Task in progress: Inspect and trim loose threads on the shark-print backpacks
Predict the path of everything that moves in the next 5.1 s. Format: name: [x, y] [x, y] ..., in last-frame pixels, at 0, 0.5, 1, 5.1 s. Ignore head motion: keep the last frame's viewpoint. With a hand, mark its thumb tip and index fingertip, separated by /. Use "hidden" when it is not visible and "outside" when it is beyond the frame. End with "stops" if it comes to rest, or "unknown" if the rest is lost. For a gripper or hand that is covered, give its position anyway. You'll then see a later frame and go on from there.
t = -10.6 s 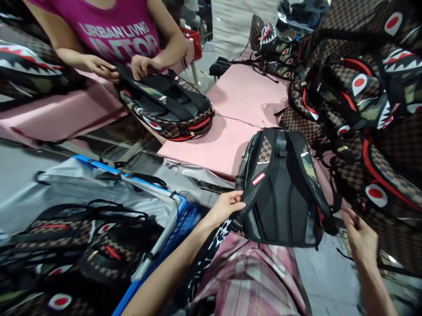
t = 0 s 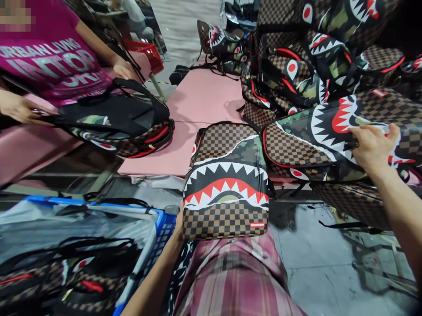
checkered camo shark-print backpack: hidden [228, 186] [228, 186] [236, 191]
checkered camo shark-print backpack: [336, 136] [342, 137] [350, 137] [363, 106]

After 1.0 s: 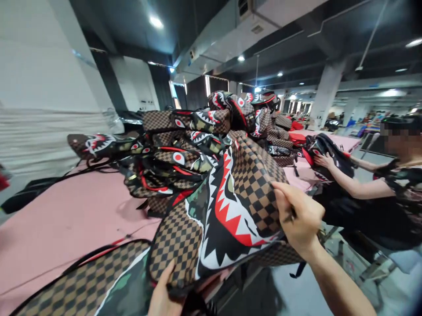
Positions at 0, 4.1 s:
checkered camo shark-print backpack: [92, 288] outside
checkered camo shark-print backpack: [221, 211] [215, 183]
left hand: [179, 264]/[179, 253] outside
right hand: [278, 197]/[271, 181] outside

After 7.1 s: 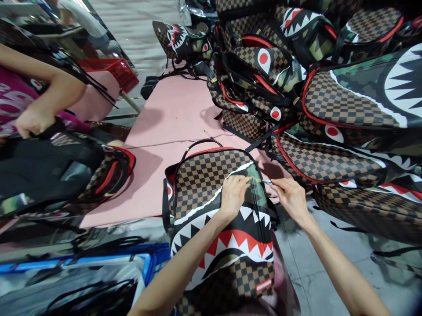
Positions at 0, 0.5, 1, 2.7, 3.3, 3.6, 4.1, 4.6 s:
checkered camo shark-print backpack: [220, 224] [219, 226] [221, 230] [209, 248] [192, 282] [211, 255] [212, 253] [223, 262]
left hand: [248, 183]/[252, 179] [238, 213]/[241, 207] [262, 225]/[250, 203] [228, 231]/[230, 214] [142, 221]/[155, 213] [152, 295]/[160, 297] [181, 217]/[194, 210] [217, 264]/[214, 260]
right hand: [272, 186]/[269, 183] [257, 213]/[257, 208] [284, 237]/[279, 226] [251, 222]/[248, 224] [260, 205]/[258, 192] outside outside [221, 218]/[223, 210]

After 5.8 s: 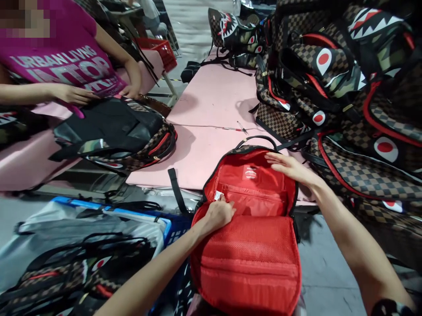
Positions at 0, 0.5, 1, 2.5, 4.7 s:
checkered camo shark-print backpack: [249, 226] [243, 227] [249, 217] [246, 215] [248, 221]
right hand: [274, 165]/[267, 157] [290, 232]/[292, 220] [300, 233]/[295, 223] [294, 212]/[287, 211] [282, 167]/[280, 166]

